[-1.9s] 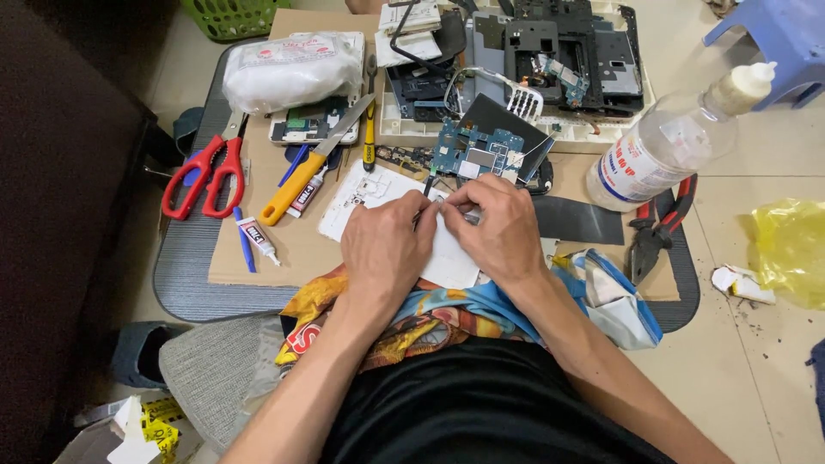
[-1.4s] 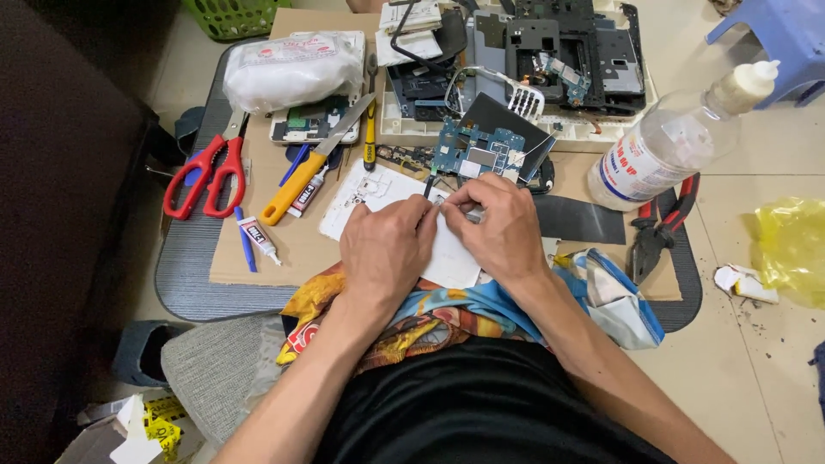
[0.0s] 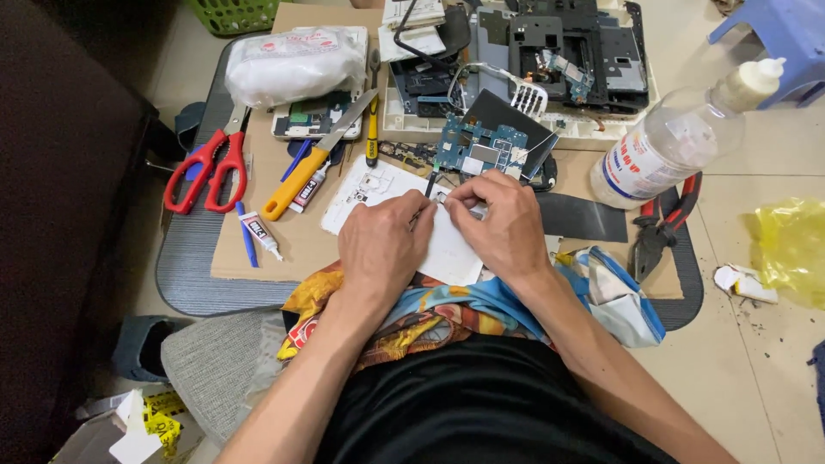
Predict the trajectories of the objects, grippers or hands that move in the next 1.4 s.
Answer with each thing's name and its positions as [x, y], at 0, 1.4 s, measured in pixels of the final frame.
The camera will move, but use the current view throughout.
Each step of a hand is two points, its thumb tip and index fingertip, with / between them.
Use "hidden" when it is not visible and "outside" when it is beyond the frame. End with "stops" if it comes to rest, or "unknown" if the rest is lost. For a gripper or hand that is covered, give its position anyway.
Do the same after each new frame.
thin metal tweezers: [414, 219] [403, 204]
right hand: [451, 202]/[448, 201] [438, 197]/[436, 186]

